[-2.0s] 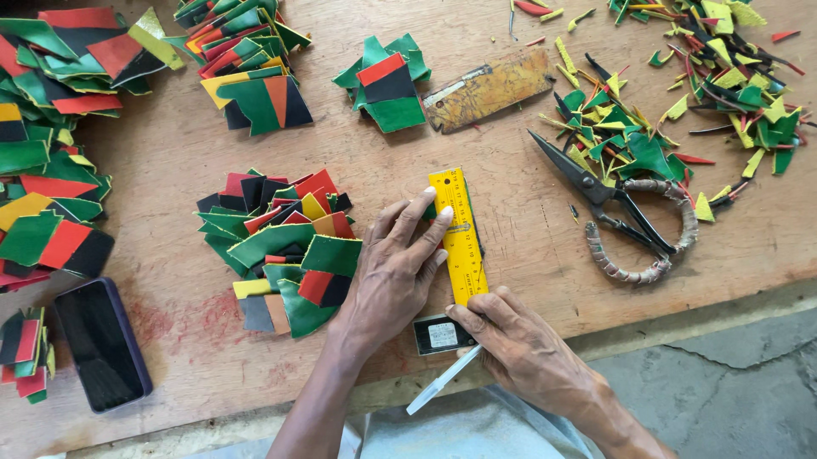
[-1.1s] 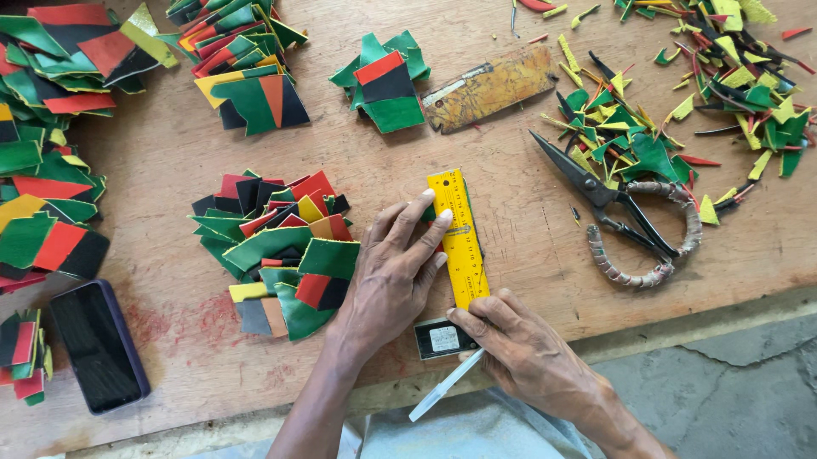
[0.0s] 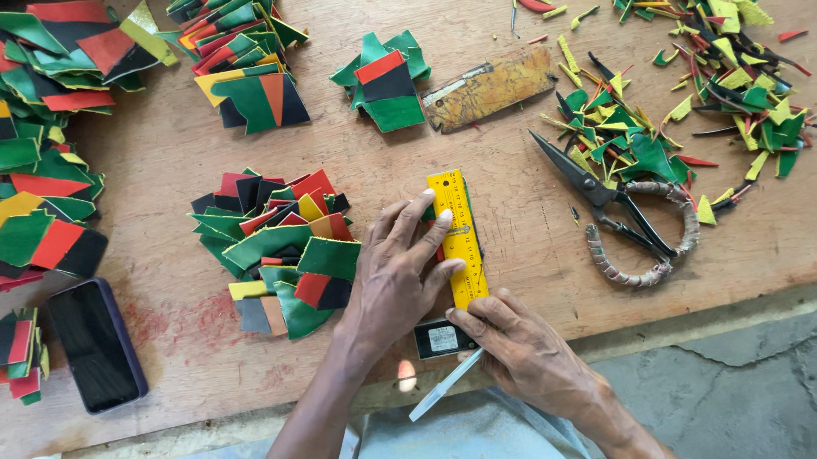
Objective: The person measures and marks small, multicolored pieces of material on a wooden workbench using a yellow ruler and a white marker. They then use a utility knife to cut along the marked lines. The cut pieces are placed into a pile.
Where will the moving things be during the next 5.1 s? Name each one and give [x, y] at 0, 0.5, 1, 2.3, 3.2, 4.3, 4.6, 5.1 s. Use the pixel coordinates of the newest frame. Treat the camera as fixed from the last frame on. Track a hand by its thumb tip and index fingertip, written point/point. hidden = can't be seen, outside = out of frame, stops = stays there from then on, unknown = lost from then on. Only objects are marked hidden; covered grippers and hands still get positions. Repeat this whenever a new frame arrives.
yellow try square ruler: [461, 258] [461, 263] [459, 263] [461, 260] [461, 262] [456, 262] [495, 253] [541, 237]
white marker pen: [447, 385] [575, 216] [536, 206] [554, 277] [536, 207] [437, 363] [462, 342] [506, 311]
left hand: [457, 267]/[445, 219] [461, 269]/[453, 208] [459, 267]/[451, 207] [459, 266]/[451, 205] [458, 269]/[450, 208] [445, 262]/[449, 209] [440, 258]/[439, 201] [459, 259]/[445, 204]
right hand: [473, 361]/[449, 312] [514, 208]/[506, 192] [480, 201]/[476, 187] [495, 263]/[490, 249] [479, 198]/[475, 183] [465, 373]/[451, 316] [463, 357]/[477, 308] [501, 336]/[516, 285]

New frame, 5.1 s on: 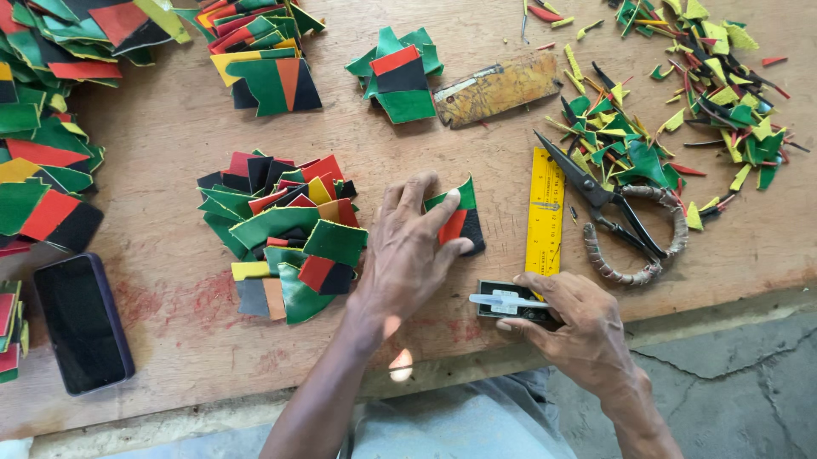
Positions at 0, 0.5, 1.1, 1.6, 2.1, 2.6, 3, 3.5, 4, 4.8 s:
yellow try square ruler: [545, 231] [542, 232] [548, 231] [558, 217] [561, 207] [542, 207] [551, 219] [478, 236] stops
white marker pen: [509, 302] [507, 301] [510, 300] [533, 284] [529, 264] [517, 270] [527, 297] [454, 339] stops
green, red and black tapered leather piece: [456, 219] [462, 227] [396, 73] [401, 89] stops
green, red and black squarish leather piece: [332, 258] [332, 258] [332, 258] [332, 258] [347, 265] [446, 237] [464, 220] [471, 208] stops
worn yellowish metal plate: [498, 91] [498, 91] [498, 91] [563, 97] [554, 90] stops
left hand: [467, 249]/[455, 194] [472, 247]/[465, 199] [417, 82]/[408, 27] [516, 146]/[537, 74] [320, 257]/[331, 231] [437, 222]/[426, 211] [456, 263]/[450, 172] [455, 243]/[463, 176] [454, 242]/[474, 183] [450, 244]/[478, 192]
right hand: [504, 327]/[519, 277] [503, 327]/[519, 276] [502, 325]/[520, 273] [519, 308]/[539, 259] [522, 299]/[532, 248] [515, 305]/[522, 251] [519, 317]/[525, 265] [495, 330]/[470, 290] [483, 332]/[465, 291] [480, 334]/[461, 290]

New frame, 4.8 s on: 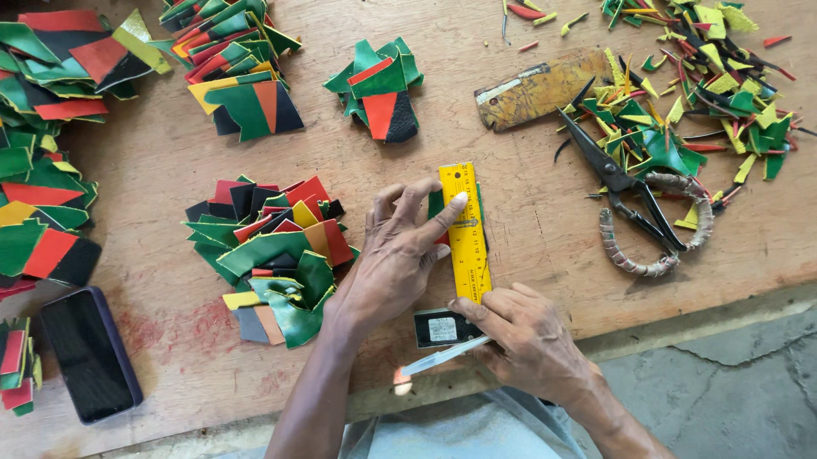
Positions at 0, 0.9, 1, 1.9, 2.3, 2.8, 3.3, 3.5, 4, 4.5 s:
yellow try square ruler: [467, 249] [466, 252] [465, 253] [461, 255] [460, 254] [470, 246] [539, 241] [539, 241] [543, 238] [533, 243]
white marker pen: [446, 356] [549, 254] [594, 240] [547, 221] [551, 281] [451, 349] [501, 329] [503, 329] [505, 331] [499, 347]
green, red and black squarish leather piece: [456, 218] [456, 221] [455, 222] [455, 222] [454, 223] [447, 225] [452, 245] [439, 277] [435, 276] [443, 233]
left hand: [441, 257]/[465, 205] [442, 257]/[463, 207] [451, 262]/[461, 205] [460, 272]/[456, 204] [459, 273]/[455, 206] [446, 257]/[430, 179] [471, 269]/[425, 174] [440, 259]/[393, 199] [406, 306]/[424, 213] [435, 283]/[423, 185]
right hand: [476, 346]/[453, 304] [520, 289]/[496, 280] [536, 249]/[521, 232] [492, 211]/[492, 203] [498, 266]/[495, 255] [471, 352]/[465, 307] [501, 342]/[505, 285] [502, 344]/[508, 288] [507, 341]/[509, 286] [514, 340]/[508, 292]

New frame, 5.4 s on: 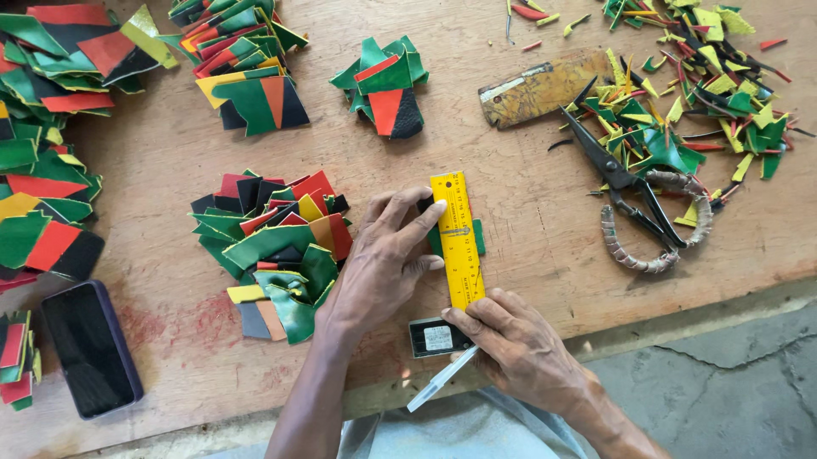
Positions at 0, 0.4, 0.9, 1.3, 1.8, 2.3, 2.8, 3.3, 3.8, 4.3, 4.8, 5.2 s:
yellow try square ruler: [460, 256] [460, 256] [459, 254] [457, 258] [457, 259] [458, 259] [457, 260] [498, 243] [520, 226] [521, 221] [516, 221] [525, 223]
white marker pen: [443, 379] [444, 378] [534, 319] [552, 218] [543, 214] [546, 266] [557, 282] [464, 348] [480, 321] [482, 315] [483, 315] [494, 311]
green, red and black squarish leather piece: [452, 226] [452, 226] [449, 221] [448, 225] [447, 225] [449, 225] [448, 226] [450, 227] [453, 236] [380, 91] stops
left hand: [438, 269]/[444, 203] [440, 268]/[444, 207] [454, 263]/[439, 200] [453, 265]/[449, 205] [453, 267]/[449, 206] [453, 265]/[449, 207] [453, 267]/[449, 209] [445, 260]/[425, 182] [443, 241]/[436, 198] [433, 138]/[353, 12] [476, 225]/[468, 135] [326, 329]/[187, 231]
right hand: [469, 354]/[446, 310] [471, 354]/[447, 312] [495, 311]/[484, 293] [498, 211]/[490, 194] [489, 209]/[483, 195] [489, 244]/[484, 227] [497, 262]/[488, 249] [483, 343]/[478, 299] [494, 320]/[492, 275] [496, 316]/[494, 271] stops

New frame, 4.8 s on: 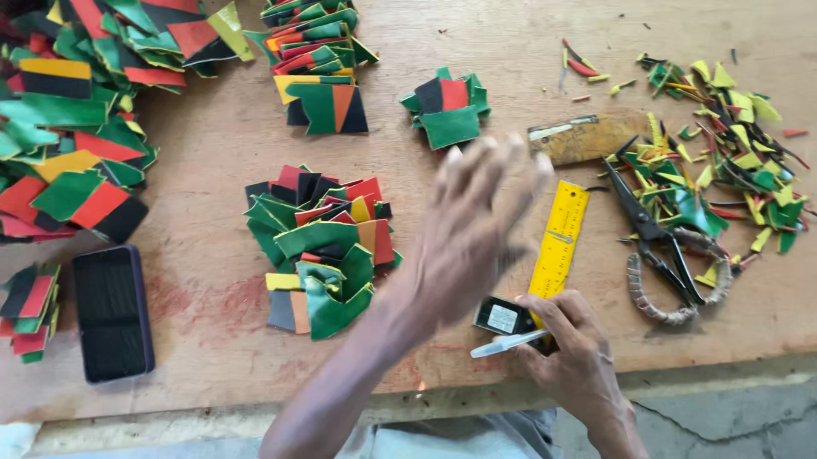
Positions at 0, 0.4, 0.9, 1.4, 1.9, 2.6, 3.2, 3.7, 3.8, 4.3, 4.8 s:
yellow try square ruler: [553, 256] [561, 260] [560, 259] [558, 259] [559, 257] [559, 258] [572, 263] [533, 275] [500, 280] stops
white marker pen: [508, 342] [518, 339] [519, 339] [514, 340] [511, 337] [511, 337] [537, 357] [494, 409] [464, 398] stops
green, orange and black leather piece: [310, 309] [310, 309] [361, 280] [382, 281] [376, 288] [433, 293] [465, 292] [486, 245] [477, 242] [481, 242] [484, 242]
left hand: [522, 252]/[538, 167] [360, 328]/[264, 208] [403, 289]/[303, 217] [377, 297]/[369, 256] [364, 287]/[358, 273] [423, 267]/[421, 243] [432, 322]/[473, 263] [472, 282]/[475, 236] [466, 276]/[473, 232] [462, 275]/[487, 232] [460, 274]/[491, 232]
right hand: [523, 348]/[523, 300] [522, 344]/[528, 301] [520, 344]/[526, 298] [517, 346]/[525, 297] [516, 345]/[525, 298] [515, 342]/[524, 295] [545, 360]/[544, 310] [511, 373]/[506, 330] [498, 379]/[483, 333] [486, 375]/[474, 331] [476, 375]/[475, 330]

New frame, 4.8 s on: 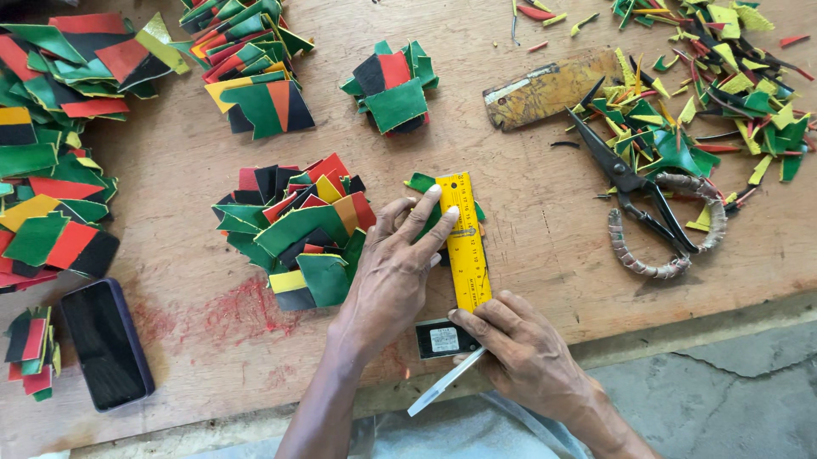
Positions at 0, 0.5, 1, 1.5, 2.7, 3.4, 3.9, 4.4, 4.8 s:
yellow try square ruler: [467, 256] [468, 255] [468, 255] [470, 258] [467, 262] [533, 231] [534, 234] [536, 232] [505, 251]
white marker pen: [447, 381] [450, 382] [450, 383] [564, 293] [556, 284] [501, 321] [509, 334] [510, 337] [476, 389]
green, orange and black leather piece: [451, 222] [450, 221] [451, 220] [453, 221] [449, 224] [447, 225] [450, 243] [463, 235] [463, 233]
left hand: [430, 260]/[454, 211] [426, 261]/[454, 211] [430, 259]/[454, 212] [466, 278]/[456, 213] [466, 277]/[457, 216] [435, 253]/[446, 178] [449, 226]/[426, 213] [452, 249]/[435, 232] [443, 251]/[444, 187]
right hand: [462, 359]/[454, 314] [463, 360]/[455, 314] [462, 361]/[455, 314] [505, 319]/[487, 295] [504, 263]/[500, 251] [502, 340]/[507, 282] [521, 336]/[510, 285] [519, 333]/[513, 281] [494, 361]/[483, 316]

